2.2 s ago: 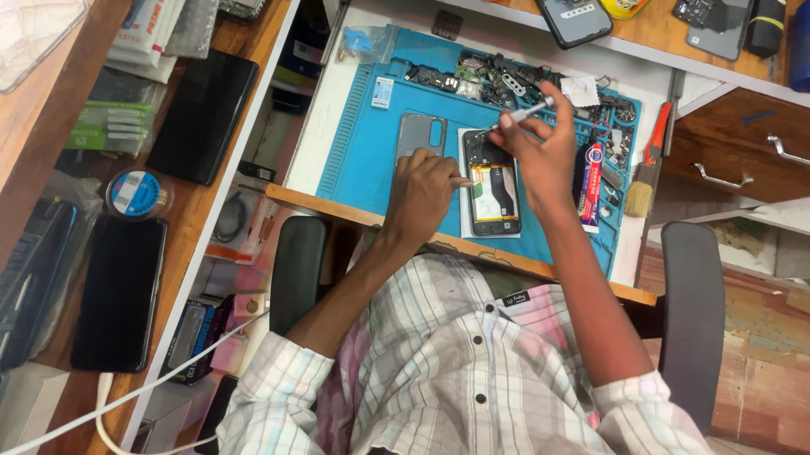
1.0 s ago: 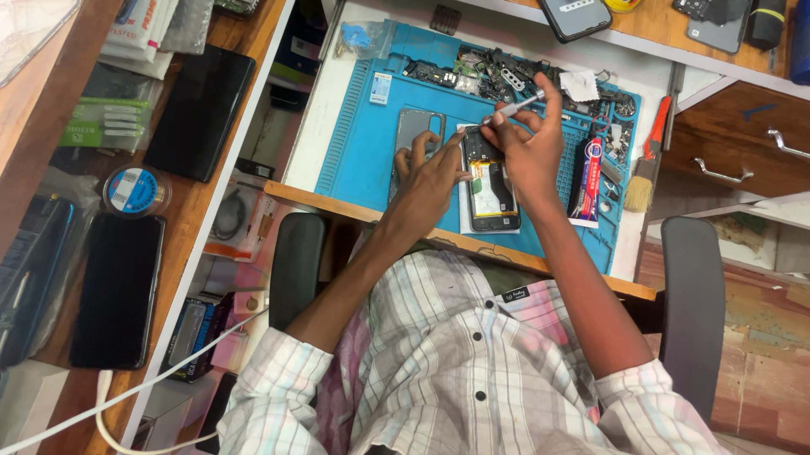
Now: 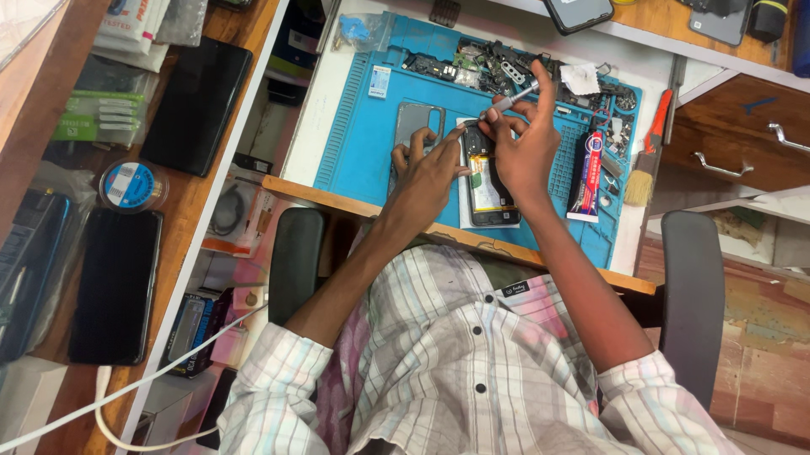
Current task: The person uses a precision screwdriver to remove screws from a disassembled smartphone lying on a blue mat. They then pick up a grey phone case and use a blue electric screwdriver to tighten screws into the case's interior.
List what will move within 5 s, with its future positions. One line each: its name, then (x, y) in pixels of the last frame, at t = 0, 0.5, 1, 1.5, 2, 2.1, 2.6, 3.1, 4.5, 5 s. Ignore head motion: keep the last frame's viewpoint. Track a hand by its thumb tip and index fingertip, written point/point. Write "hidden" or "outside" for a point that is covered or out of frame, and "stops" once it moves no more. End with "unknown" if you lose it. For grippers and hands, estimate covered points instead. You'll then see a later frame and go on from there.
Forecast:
silver precision screwdriver: (506, 102) (504, 103) (478, 108) (471, 110) (475, 108) (478, 103) (470, 107) (481, 104) (576, 88) (555, 99)
left hand: (464, 171)/(461, 138) (463, 173)/(461, 134) (471, 175)/(463, 158) (494, 228)/(494, 223) (511, 235)/(511, 227) (510, 236)/(513, 224) (511, 233)/(497, 225) (474, 178)/(455, 175) (473, 178)/(463, 176) (467, 188)/(475, 179)
right hand: (493, 112)/(540, 64) (493, 113)/(533, 60) (491, 120)/(474, 78) (490, 125)/(464, 81) (487, 120)/(473, 75) (495, 120)/(477, 72) (484, 119)/(464, 77) (484, 111)/(483, 62) (557, 88)/(621, 52) (539, 104)/(592, 56)

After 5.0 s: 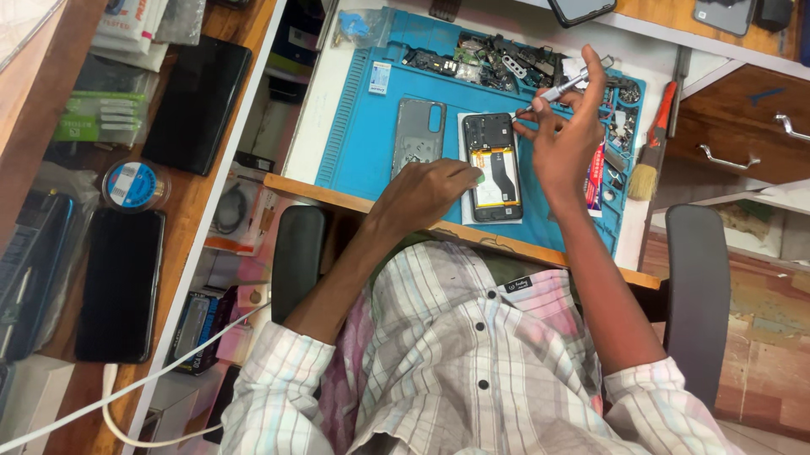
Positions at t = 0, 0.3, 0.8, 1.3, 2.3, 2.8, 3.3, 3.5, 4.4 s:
silver precision screwdriver: (553, 94) (551, 94) (536, 94) (529, 96) (522, 97) (530, 94) (442, 112) (444, 113) (463, 108)
left hand: (465, 185)/(473, 175) (466, 185)/(472, 174) (467, 186)/(472, 174) (462, 191)/(474, 176) (476, 197)/(479, 184) (424, 134)/(432, 125) (400, 123)/(398, 116) (402, 124)/(401, 117) (429, 142)/(420, 134)
right hand: (538, 99)/(590, 49) (534, 100)/(585, 52) (528, 103)/(555, 50) (517, 108)/(540, 60) (527, 107)/(529, 56) (511, 105)/(542, 55) (434, 126)/(454, 69) (435, 127)/(453, 70) (454, 114)/(488, 66)

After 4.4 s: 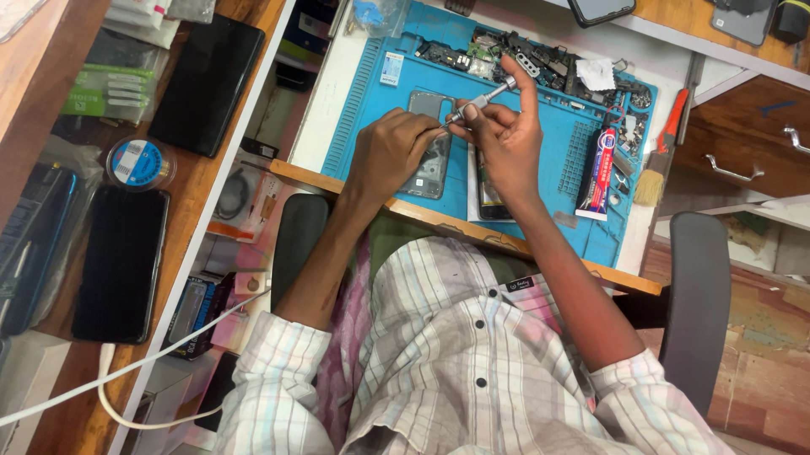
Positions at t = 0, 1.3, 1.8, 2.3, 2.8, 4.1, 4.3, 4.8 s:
silver precision screwdriver: (480, 102) (512, 106) (509, 107) (512, 107) (512, 107) (541, 100) (542, 99) (532, 98)
left hand: (443, 135)/(435, 126) (466, 146)/(462, 131) (464, 146)/(460, 131) (464, 144)/(460, 131) (462, 143)/(458, 128) (450, 154)/(451, 151) stops
right hand: (471, 108)/(507, 61) (507, 110)/(540, 67) (500, 113)/(537, 67) (502, 112)/(543, 63) (503, 113)/(542, 64) (525, 105)/(574, 65) (524, 105)/(573, 64) (516, 99)/(564, 52)

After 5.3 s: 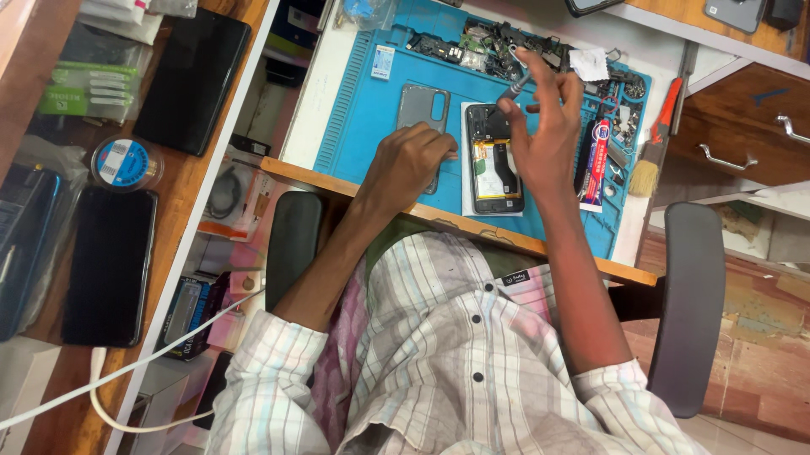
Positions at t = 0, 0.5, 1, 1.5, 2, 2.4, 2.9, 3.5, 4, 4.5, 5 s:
silver precision screwdriver: (513, 91) (509, 86) (519, 96) (500, 118) (517, 102) (506, 94) (488, 99) (487, 96) (485, 100) (499, 98) (481, 108)
right hand: (508, 99)/(523, 56) (502, 101)/(509, 55) (500, 102)/(554, 52) (483, 124)/(535, 74) (500, 106)/(555, 57) (494, 97)/(542, 46) (498, 111)/(491, 61) (480, 107)/(484, 63) (494, 112)/(482, 74) (480, 113)/(534, 50) (468, 123)/(509, 57)

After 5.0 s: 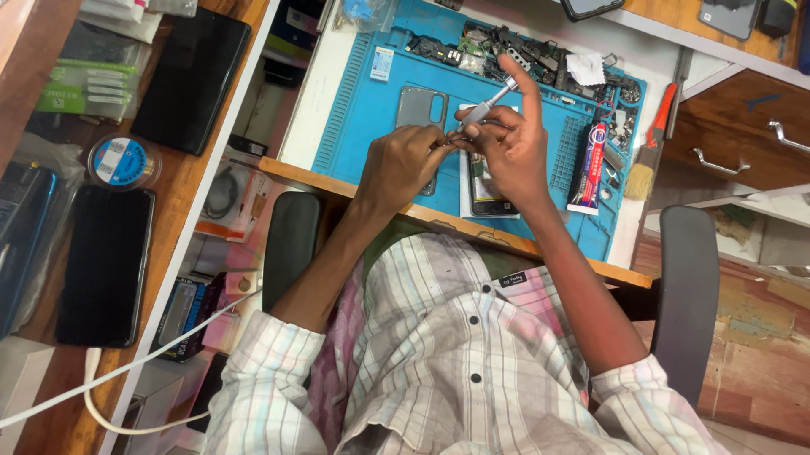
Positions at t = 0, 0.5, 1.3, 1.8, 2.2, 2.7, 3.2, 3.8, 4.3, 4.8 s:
silver precision screwdriver: (481, 111) (479, 113) (485, 110) (484, 112) (515, 96) (534, 90) (522, 84) (520, 85) (519, 89) (442, 112)
left hand: (453, 150)/(438, 144) (451, 150)/(442, 138) (452, 147)/(441, 143) (453, 147)/(442, 144) (462, 164)/(451, 112) (460, 173)/(460, 149) (460, 171)/(455, 156) (441, 136)/(438, 130) (400, 131)/(420, 113) (398, 134)/(424, 82)
right hand: (468, 125)/(510, 61) (472, 126)/(502, 64) (470, 123)/(515, 60) (473, 124)/(515, 63) (501, 103)/(555, 49) (525, 93)/(570, 49) (520, 95)/(531, 53) (519, 100)/(519, 54) (501, 94)/(534, 45) (432, 125)/(464, 68)

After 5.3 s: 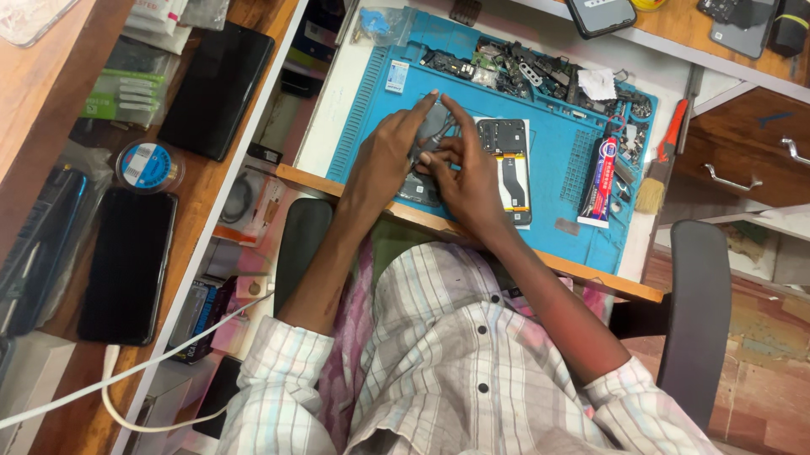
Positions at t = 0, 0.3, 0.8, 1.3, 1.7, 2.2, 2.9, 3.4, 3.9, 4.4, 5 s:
silver precision screwdriver: (432, 143) (446, 142) (531, 155) (536, 157) (536, 157) (535, 158) (535, 159) (562, 168) (571, 193) (564, 181) (557, 201)
left hand: (415, 148)/(432, 90) (409, 139)/(434, 90) (499, 179)/(488, 166) (488, 177)/(485, 171) (486, 178)/(486, 169) (475, 175)/(487, 167) (481, 176)/(484, 173) (484, 182)/(484, 180) (514, 235)/(514, 226) (496, 220)/(501, 217) (496, 227)/(493, 223)
right hand: (423, 157)/(445, 97) (439, 152)/(472, 94) (524, 163)/(579, 119) (529, 164)/(583, 122) (530, 164)/(584, 123) (528, 165)/(583, 124) (529, 166)/(583, 126) (553, 176)/(612, 138) (564, 196)/(600, 162) (557, 181)/(597, 154) (551, 205)/(577, 167)

